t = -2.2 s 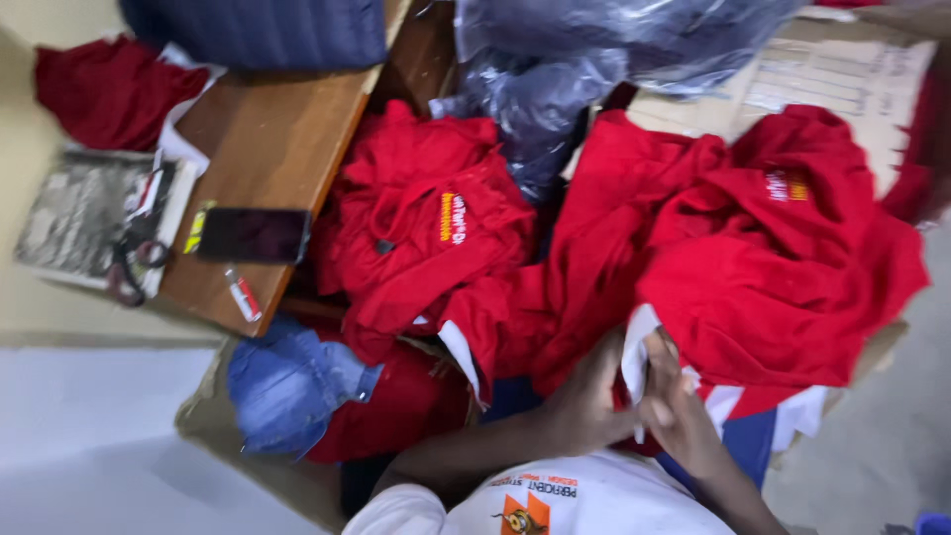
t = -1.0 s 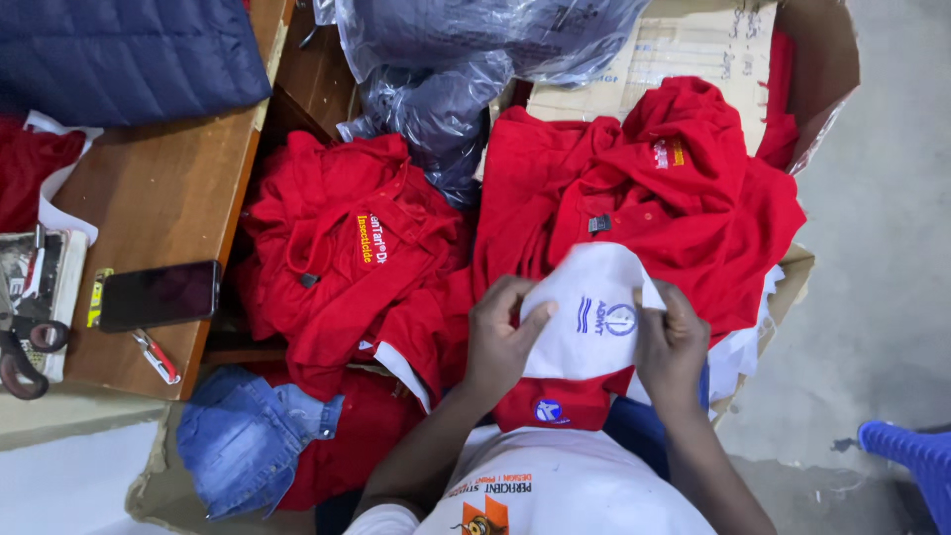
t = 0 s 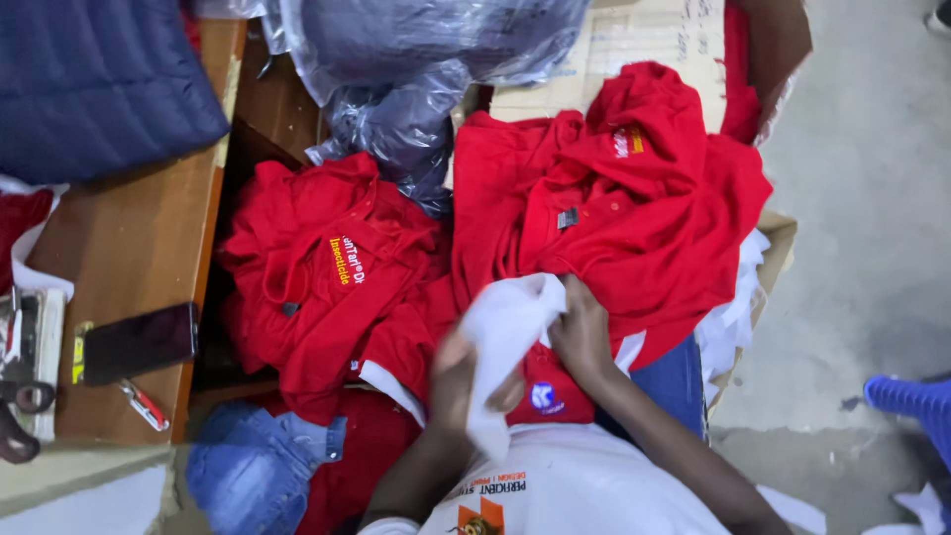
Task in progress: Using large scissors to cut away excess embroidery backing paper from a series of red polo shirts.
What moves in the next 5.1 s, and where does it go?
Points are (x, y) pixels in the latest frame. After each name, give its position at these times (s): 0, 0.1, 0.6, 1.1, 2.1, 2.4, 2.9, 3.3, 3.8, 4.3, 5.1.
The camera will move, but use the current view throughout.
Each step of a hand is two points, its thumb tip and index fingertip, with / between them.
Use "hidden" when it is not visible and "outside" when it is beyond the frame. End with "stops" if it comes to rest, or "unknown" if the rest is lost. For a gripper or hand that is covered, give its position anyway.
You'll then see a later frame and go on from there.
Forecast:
large black-handled scissors: (13, 406) (13, 406) (13, 406) (13, 406) (13, 406) (13, 406) (13, 406) (13, 406) (25, 389) outside (440, 390)
red polo shirt: (617, 230) (615, 237) (618, 225) (620, 222) (635, 215) (639, 210) (597, 224) (579, 230) (556, 238) (585, 236) (585, 240)
white embroidery backing paper: (516, 320) (544, 301) (554, 311) (572, 311) (569, 305) (541, 287) (593, 330) (549, 311) (498, 290) (652, 319) (523, 309)
left hand: (502, 338)/(517, 319) (496, 338)/(497, 311) (555, 315)/(523, 269) (574, 316)/(551, 281) (580, 263)/(569, 245) (532, 246)/(526, 246) (562, 376)/(567, 360) (298, 346)/(312, 333) (48, 387)/(18, 431) outside (422, 440)/(419, 434)
right hand: (547, 307)/(552, 293) (546, 302)/(549, 287) (569, 317)/(571, 308) (586, 320)/(591, 317) (718, 314)/(738, 318) (709, 301)/(706, 298) (594, 358)/(599, 349) unknown

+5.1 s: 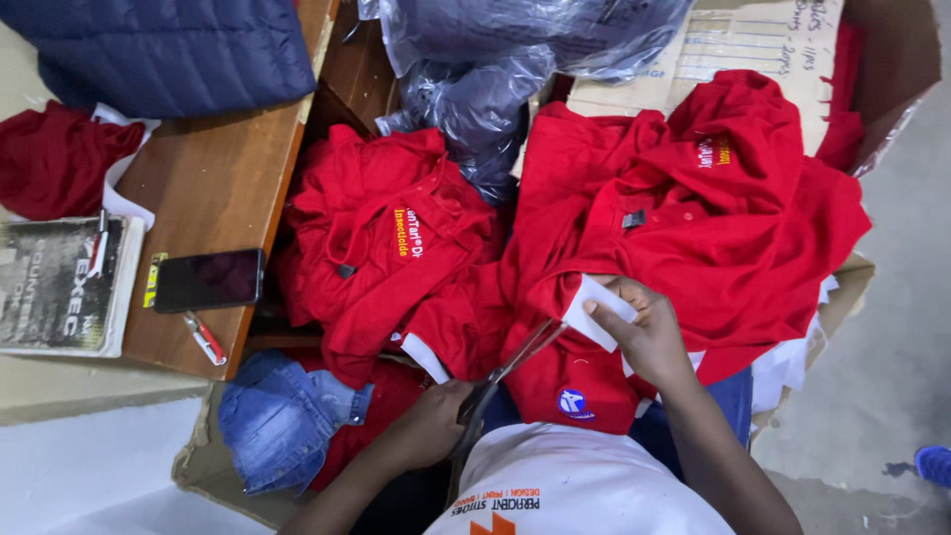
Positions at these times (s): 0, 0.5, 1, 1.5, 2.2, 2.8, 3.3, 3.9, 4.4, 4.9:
large black-handled scissors: (496, 377) (510, 362) (502, 326) (503, 332) (508, 238) (523, 370) (528, 340) (475, 295) (531, 323) (537, 296)
red polo shirt: (684, 253) (668, 241) (671, 240) (670, 230) (674, 240) (682, 242) (669, 244) (666, 240) (679, 253) (683, 259)
white embroidery backing paper: (599, 312) (571, 333) (544, 290) (534, 281) (617, 305) (596, 261) (580, 296) (612, 309) hidden hidden
left hand: (473, 424)/(470, 417) (484, 413)/(479, 412) (503, 373)/(486, 371) (516, 379)/(514, 363) (548, 302)/(538, 275) (507, 420)/(498, 416) (527, 391)/(519, 395) (502, 350)/(499, 333) (556, 373)/(544, 360) (587, 361)/(571, 343)
right hand: (589, 305)/(599, 315) (565, 330)/(584, 345) (607, 322)/(594, 295) (579, 287)/(573, 285) (626, 295)/(617, 302) (624, 263)/(603, 254) (596, 303)/(578, 286) (633, 296)/(635, 308) (608, 406)/(616, 376) (631, 285)/(621, 280)

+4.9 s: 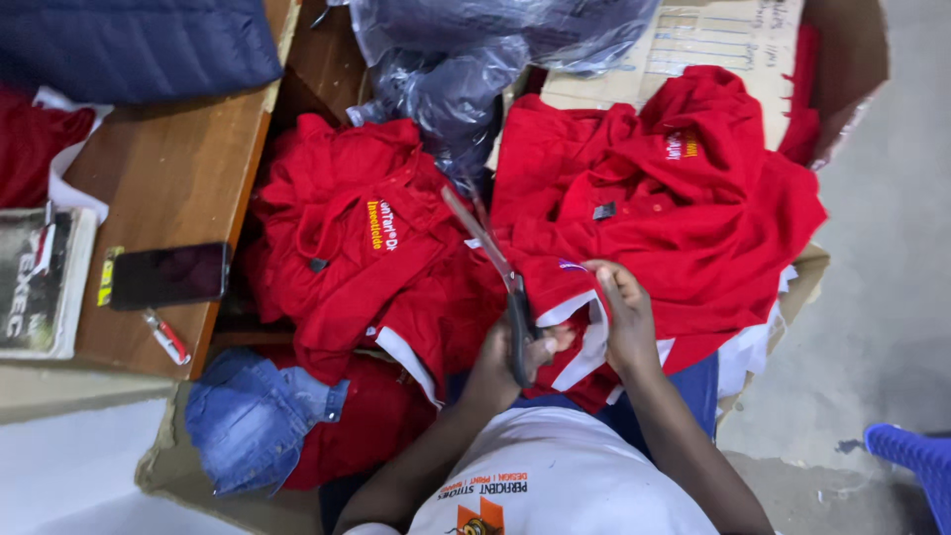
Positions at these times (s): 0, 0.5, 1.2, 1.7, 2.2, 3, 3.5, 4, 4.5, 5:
large black-handled scissors: (511, 282) (550, 269) (566, 283) (557, 292) (498, 278) (563, 303) (511, 274) (528, 268) (562, 284) (522, 275)
red polo shirt: (654, 245) (663, 247) (660, 243) (672, 229) (678, 244) (681, 238) (685, 217) (685, 233) (675, 220) (673, 235)
white embroidery backing paper: hidden (580, 391) (618, 382) (650, 308) (587, 348) (581, 366) (611, 309) (608, 327) (640, 304) (607, 225)
left hand: (560, 347)/(545, 329) (578, 320)/(565, 300) (598, 353)/(590, 329) (573, 351)/(564, 317) (550, 340)/(532, 309) (572, 361)/(546, 324) (546, 337)/(530, 314) (564, 349)/(553, 320) (586, 339)/(569, 323) (541, 322)/(527, 318)
right hand: (604, 272)/(594, 267) (567, 373)/(565, 372) (634, 374)/(639, 371) (662, 339)/(637, 324) (589, 373)/(593, 320) (596, 353)/(602, 353) (629, 307)/(634, 303) (584, 442)/(609, 350) (627, 326)/(615, 309) (593, 233)/(590, 220)

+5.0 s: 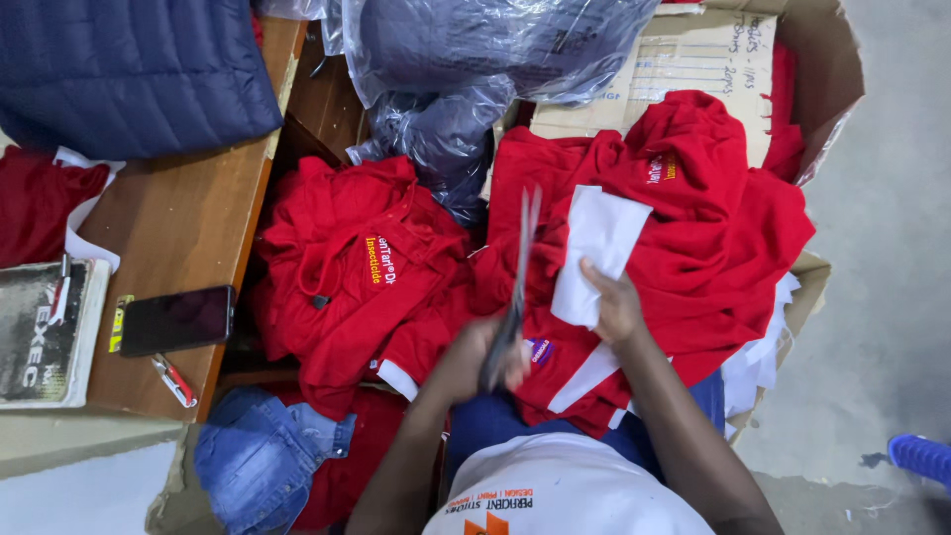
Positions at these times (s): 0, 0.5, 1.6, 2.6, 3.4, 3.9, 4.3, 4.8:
large black-handled scissors: (516, 308) (529, 357) (533, 332) (515, 385) (509, 385) (504, 402) (515, 395) (533, 386)
red polo shirt: (661, 260) (660, 264) (653, 243) (638, 247) (636, 237) (632, 238) (638, 242) (633, 247)
white embroidery backing paper: (597, 253) (605, 245) (574, 306) (592, 321) (614, 337) (634, 342) (636, 355) (621, 378)
left hand: (537, 353)/(523, 350) (516, 413)/(502, 414) (524, 379)/(515, 376) (494, 433)/(492, 406) (472, 420)/(468, 412) (456, 449)/(462, 427) (473, 445)/(474, 429) (494, 437)/(494, 416)
right hand: (584, 262)/(581, 249) (588, 253)/(582, 234) (570, 312)/(568, 294) (599, 332)/(587, 334) (638, 332)/(614, 314) (632, 336)/(631, 304) (635, 384)/(628, 366) (612, 395)/(627, 377)

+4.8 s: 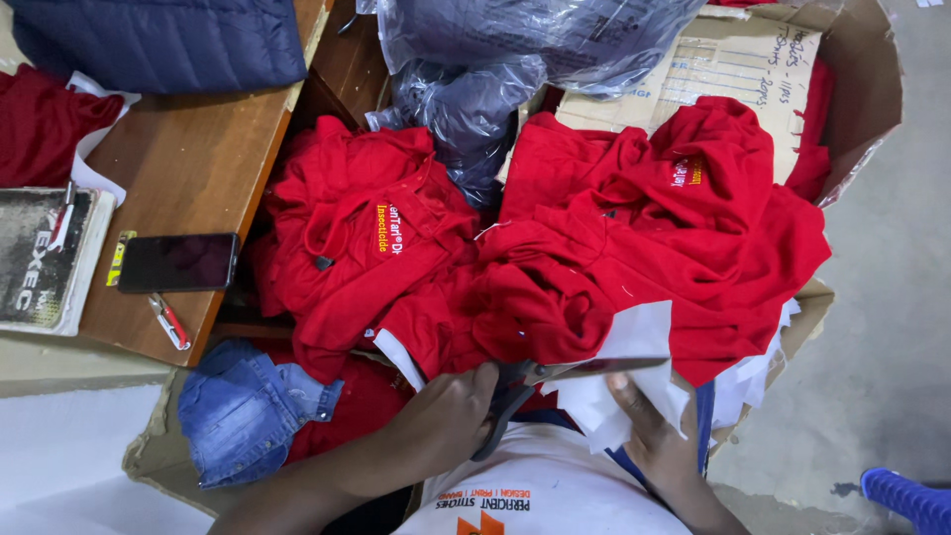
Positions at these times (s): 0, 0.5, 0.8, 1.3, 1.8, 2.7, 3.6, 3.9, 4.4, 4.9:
large black-handled scissors: (532, 373) (496, 374) (474, 386) (505, 267) (515, 283) (472, 397) (498, 284) (574, 233) (533, 235) (394, 163)
red polo shirt: (654, 245) (653, 249) (652, 248) (654, 255) (646, 253) (642, 251) (646, 255) (614, 265) (627, 269) (598, 242)
white embroidery backing paper: (624, 374) (614, 391) (673, 369) (586, 376) (575, 380) (580, 358) (680, 380) (770, 382) hidden hidden
left hand: (486, 418)/(489, 398) (436, 381)/(437, 386) (428, 415)/(416, 404) (536, 327)/(527, 321) (530, 343)/(523, 348) (434, 454)/(426, 441) (516, 325)/(492, 308) (585, 276)/(552, 241) (572, 279)/(535, 236) (474, 223)/(453, 208)
right hand: (613, 390)/(630, 375) (644, 359)/(605, 342) (680, 336)/(671, 333) (575, 349)/(569, 349) (570, 365)/(570, 370) (572, 337)/(565, 344) (666, 336)/(673, 312) (794, 369)/(801, 380) (717, 363)/(749, 361) (593, 288)/(647, 211)

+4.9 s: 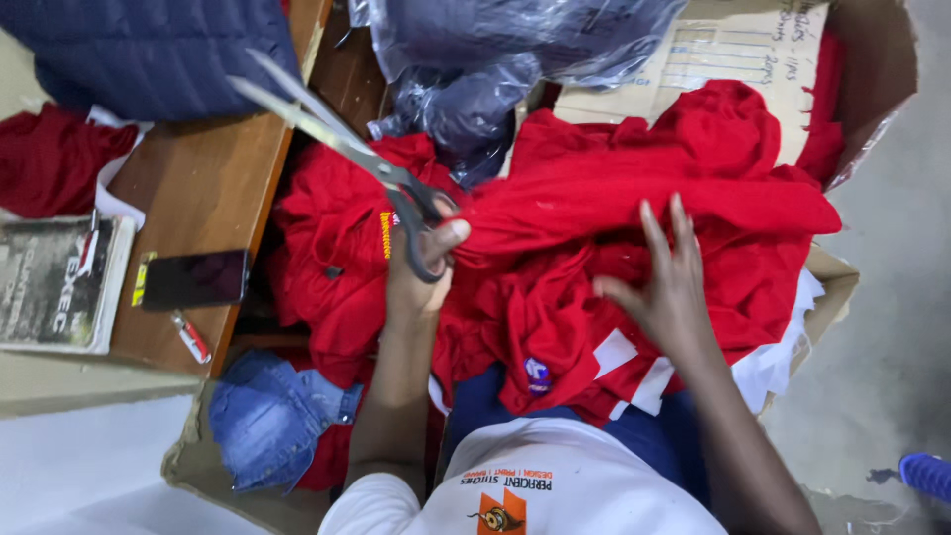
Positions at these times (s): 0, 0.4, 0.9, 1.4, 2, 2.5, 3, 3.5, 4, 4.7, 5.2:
large black-handled scissors: (389, 174) (327, 203) (454, 230) (358, 229) (320, 165) (391, 313) (558, 262) (560, 274) (471, 276) (491, 284) (513, 283)
red polo shirt: (602, 238) (492, 226) (447, 252) (378, 229) (387, 210) (378, 233) stops
red polo shirt: hidden (665, 243) (665, 243) (595, 239) (624, 243) (603, 255) (650, 256) (676, 245) (673, 235) (663, 244) (673, 244)
left hand: (472, 228)/(451, 214) (412, 230)/(384, 213) (462, 274)/(435, 247) (361, 252)/(324, 235) (333, 198)/(296, 187) (405, 340)/(374, 330) (597, 351)/(598, 313) (602, 354)/(611, 317) (545, 305)/(526, 293) (539, 335)/(513, 312) (547, 338)/(527, 318)
right hand: (596, 285)/(646, 205) (533, 190)/(523, 154) (477, 224)/(474, 199) (485, 267)/(483, 267) (591, 287)/(615, 296) (473, 348)/(478, 351) (596, 324)/(585, 336) (683, 286)/(619, 292) (613, 339)/(622, 300) (578, 329)/(604, 311) (546, 332)/(560, 319)

